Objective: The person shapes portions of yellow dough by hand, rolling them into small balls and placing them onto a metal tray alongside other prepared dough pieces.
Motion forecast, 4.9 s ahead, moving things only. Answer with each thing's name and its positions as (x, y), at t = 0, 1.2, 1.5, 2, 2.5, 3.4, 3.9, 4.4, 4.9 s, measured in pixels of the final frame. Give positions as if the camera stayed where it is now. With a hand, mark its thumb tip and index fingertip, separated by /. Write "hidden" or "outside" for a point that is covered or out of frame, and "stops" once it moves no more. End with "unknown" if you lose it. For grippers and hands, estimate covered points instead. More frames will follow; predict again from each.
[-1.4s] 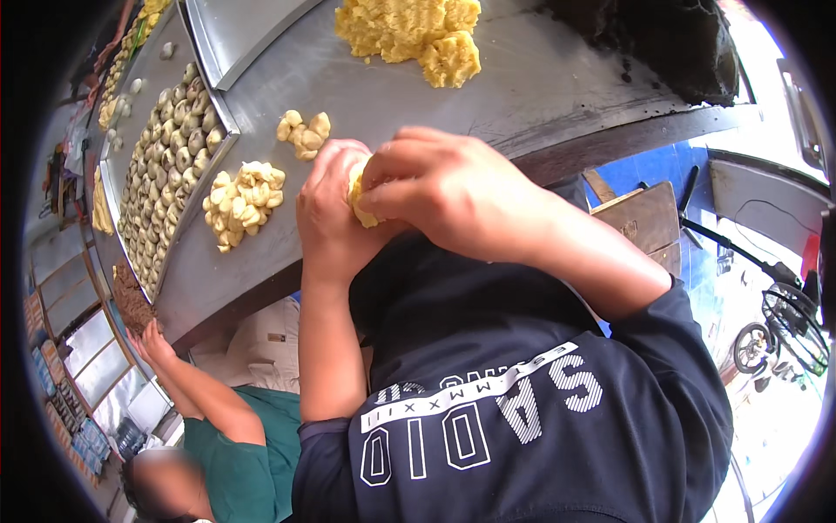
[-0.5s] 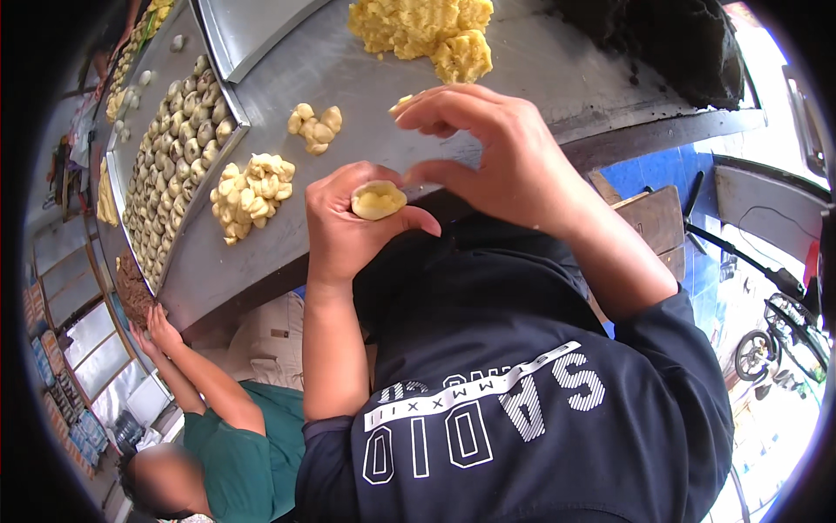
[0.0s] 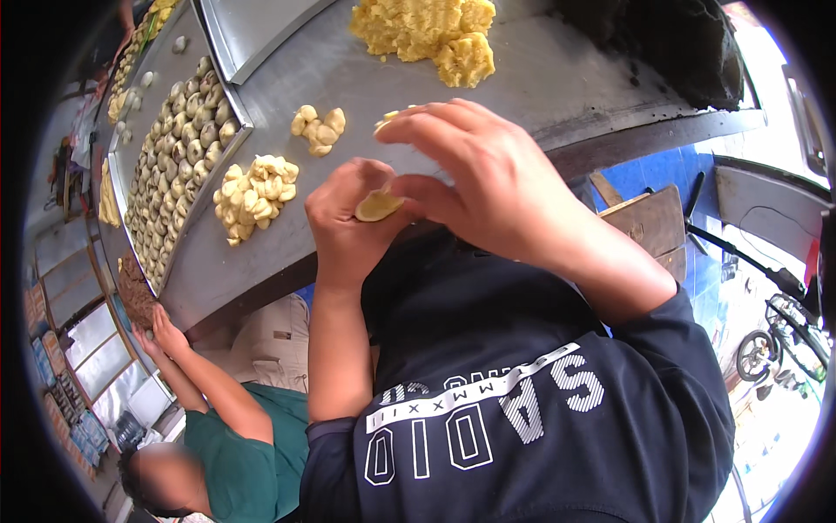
pale dough piece: (378, 205) (365, 180) (362, 174) (375, 190) (375, 198) (369, 201) (346, 164) hidden hidden
pale dough piece: hidden hidden hidden hidden hidden hidden hidden (342, 166) (345, 192)
lump of yellow filling: (465, 60) hidden hidden hidden (417, 126) (447, 82) (446, 72) stops
small portion of yellow filling: hidden hidden hidden hidden hidden hidden hidden (451, 133) (477, 122)
left hand: (429, 208)/(394, 190) (356, 180)/(365, 202) (376, 186)/(376, 178) (376, 200)/(371, 147) (390, 201)/(358, 150) (359, 151)/(347, 163) (335, 176)/(319, 145) (349, 168)/(340, 153) (358, 206)/(345, 182)
right hand: (397, 188)/(399, 140) (405, 77)/(405, 65) (440, 126)/(437, 124) (414, 103)/(414, 101) (430, 137)/(423, 126) (471, 117)/(456, 106) (478, 140)/(461, 130) (457, 151)/(458, 136) (479, 136)/(468, 110)

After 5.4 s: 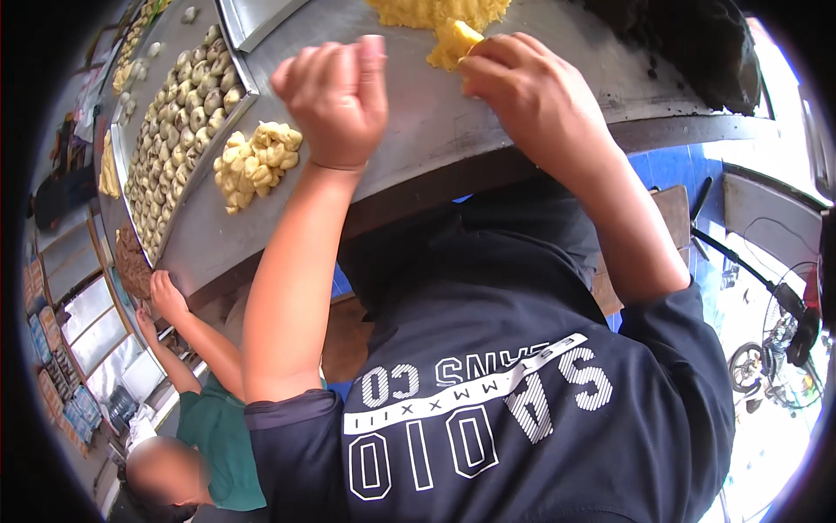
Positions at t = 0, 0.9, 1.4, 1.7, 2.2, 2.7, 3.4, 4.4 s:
pale dough piece: (355, 157) (366, 140) (372, 152) (384, 185) (384, 182) (337, 172) (369, 133) (381, 171)
lump of yellow filling: (453, 44) (453, 44) (453, 44) (453, 44) (453, 44) hidden hidden (489, 86)
small portion of yellow filling: (460, 111) (398, 137) hidden hidden hidden hidden hidden hidden
left hand: (395, 60)/(375, 82) (343, 146)/(330, 120) (415, 151)/(383, 131) (438, 193)/(402, 157) (433, 184)/(409, 150) (387, 183)/(363, 177) (381, 145)/(395, 124) (390, 163)/(375, 120)
right hand: (479, 92)/(475, 75) (418, 154)/(415, 134) (411, 193)/(391, 183) (392, 165)/(365, 133) (386, 171)/(375, 143) (449, 91)/(450, 88) (448, 73)/(448, 60) (506, 105)/(489, 87)

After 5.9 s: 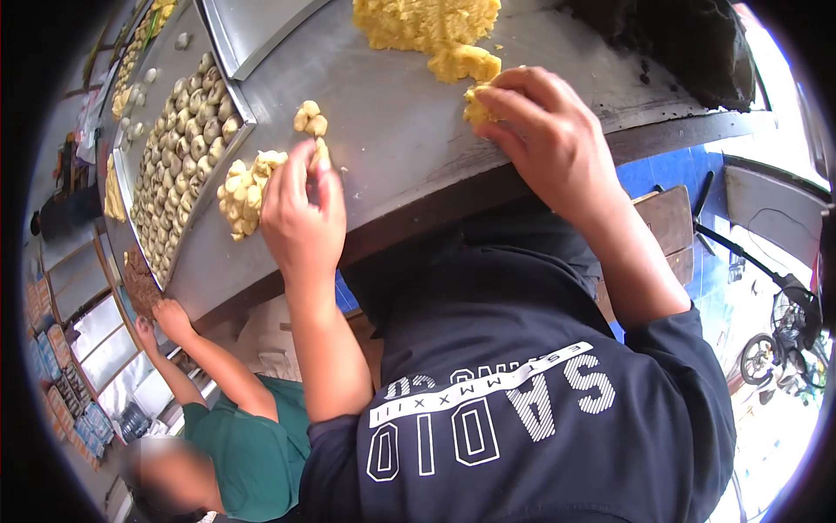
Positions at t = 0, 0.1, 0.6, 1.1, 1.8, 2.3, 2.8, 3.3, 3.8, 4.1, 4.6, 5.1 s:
pale dough piece: (320, 153) (319, 161) (274, 134) (333, 165) (327, 190) (323, 210) (350, 189) (353, 188) (357, 188) (357, 190) (355, 150) (382, 203)
small portion of yellow filling: (479, 106) (472, 103) hidden hidden hidden hidden hidden (495, 106) (509, 122) (456, 136) (373, 152) (386, 202)
left hand: (336, 162)/(316, 153) (336, 170)/(313, 154) (259, 131)/(268, 128) (342, 178)/(328, 158) (335, 211)/(327, 197) (319, 208)/(318, 196) (370, 204)/(359, 181) (405, 96)/(385, 114) (329, 138)/(323, 136) (341, 193)/(334, 188) (375, 171)/(349, 132) (451, 238)/(403, 176)
right hand: (497, 128)/(484, 109) (487, 122)/(474, 103) (354, 169)/(362, 164) (455, 149)/(443, 119) (460, 128)/(449, 112) (397, 168)/(392, 162) (486, 110)/(477, 89) (506, 112)/(507, 88) (491, 122)/(480, 101) (489, 145)/(459, 121) (404, 160)/(394, 140) (401, 194)/(386, 173)

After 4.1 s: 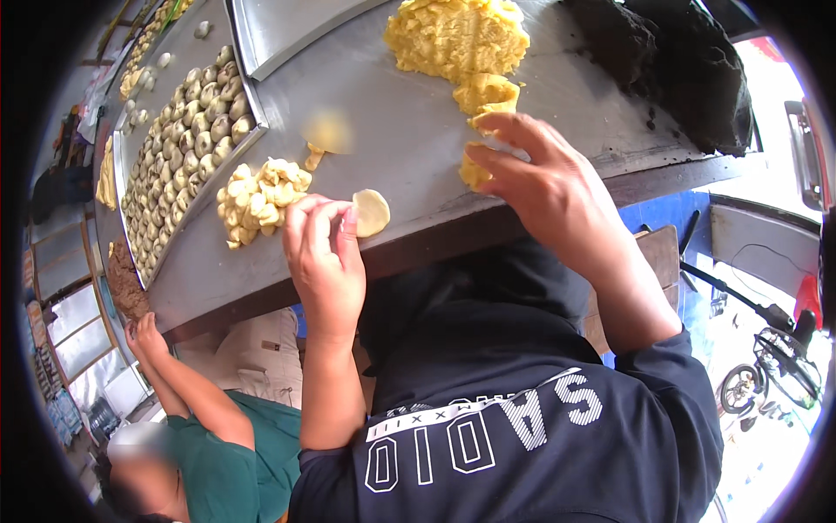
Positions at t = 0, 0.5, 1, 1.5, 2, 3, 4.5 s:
pale dough piece: (370, 212) (383, 171) (401, 228) (374, 206) (372, 215) hidden (392, 209)
small portion of yellow filling: (475, 169) (399, 176) (401, 228) (380, 207) (373, 213) hidden hidden
left hand: (350, 213)/(343, 207) (393, 195)/(369, 151) (459, 269)/(418, 203) (365, 192)/(390, 200) (435, 249)/(392, 214) (373, 205)/(372, 225) (398, 227)/(380, 157)
right hand: (505, 180)/(480, 154) (429, 188)/(422, 166) (420, 221)/(409, 198) (485, 138)/(476, 132) (435, 190)/(440, 156) (483, 143)/(468, 115) (499, 103)/(478, 88)

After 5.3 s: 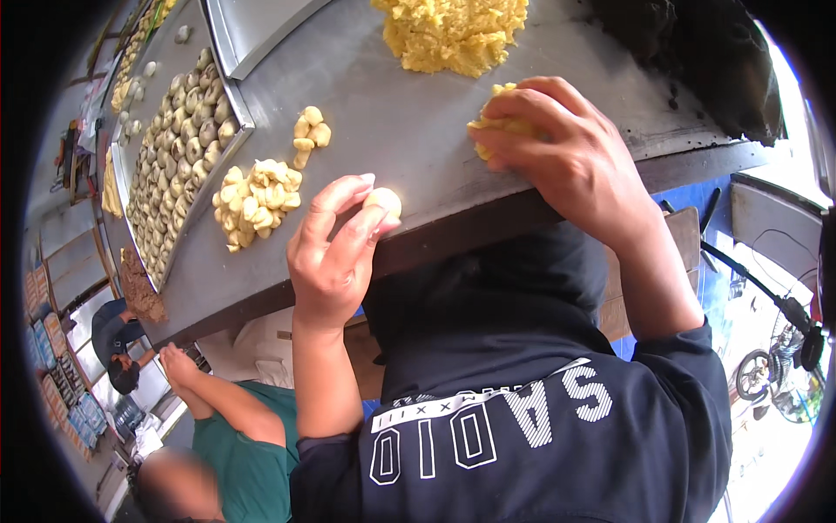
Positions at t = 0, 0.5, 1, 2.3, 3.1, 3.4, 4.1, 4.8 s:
pale dough piece: (383, 204) (373, 198) (360, 191) hidden hidden hidden hidden hidden
pale dough piece: hidden hidden hidden hidden (384, 186) (382, 185) (391, 202) (404, 233)
lump of yellow filling: (503, 126) (496, 67) stops
small portion of yellow filling: hidden hidden (487, 129) (512, 110) (539, 124) (493, 140) (398, 198) hidden
left hand: (381, 222)/(381, 214) (399, 150)/(381, 151) (353, 194)/(333, 173) (447, 89)/(421, 102) (366, 184)/(353, 168) (368, 183)/(359, 155) (430, 190)/(404, 183) (467, 231)/(417, 197)
right hand: (520, 160)/(492, 137) (521, 125)/(493, 100) (510, 156)/(495, 144) (528, 143)/(504, 122) (541, 142)/(537, 123) (515, 162)/(493, 132) (429, 246)/(409, 218) (427, 214)/(381, 179)

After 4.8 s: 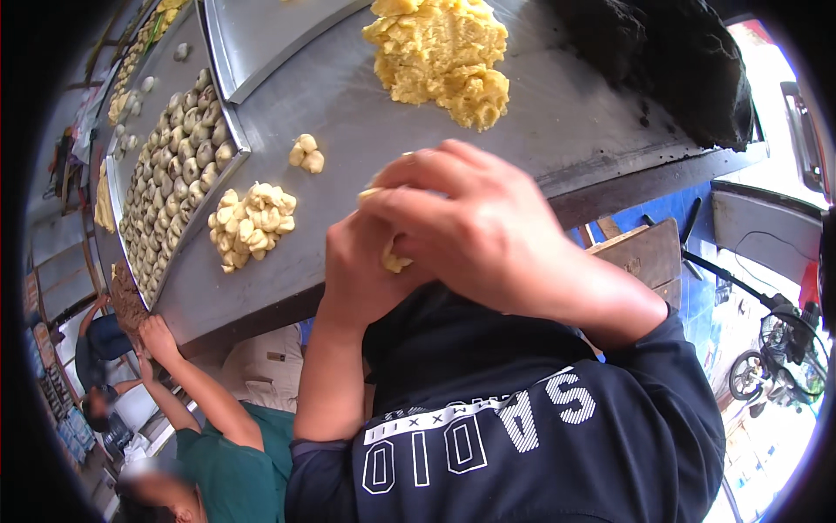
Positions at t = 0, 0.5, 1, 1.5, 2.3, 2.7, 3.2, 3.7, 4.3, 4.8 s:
pale dough piece: (395, 255) (372, 220) (376, 227) (395, 256) hidden hidden hidden (381, 230) (370, 230) (368, 230)
lump of yellow filling: (475, 97) (475, 97) (475, 97) (475, 97) (459, 90) (453, 88) (438, 95) (469, 142) (471, 136) (461, 126)
left hand: (452, 253)/(405, 221) (347, 205)/(385, 210) (428, 250)/(388, 207) (444, 256)/(405, 236) (328, 211)/(358, 240) (338, 242)/(341, 254) (380, 207)/(375, 159) (379, 230)/(380, 181) (370, 255)/(355, 216) (377, 190)/(361, 186)
right hand: (415, 237)/(374, 205) (484, 141)/(469, 132) (473, 165)/(473, 150) (399, 235)/(376, 185) (423, 95)/(428, 93) (431, 156)/(435, 142) (455, 111)/(452, 104) (478, 165)/(459, 129) (490, 168)/(461, 145) (482, 167)/(456, 153)

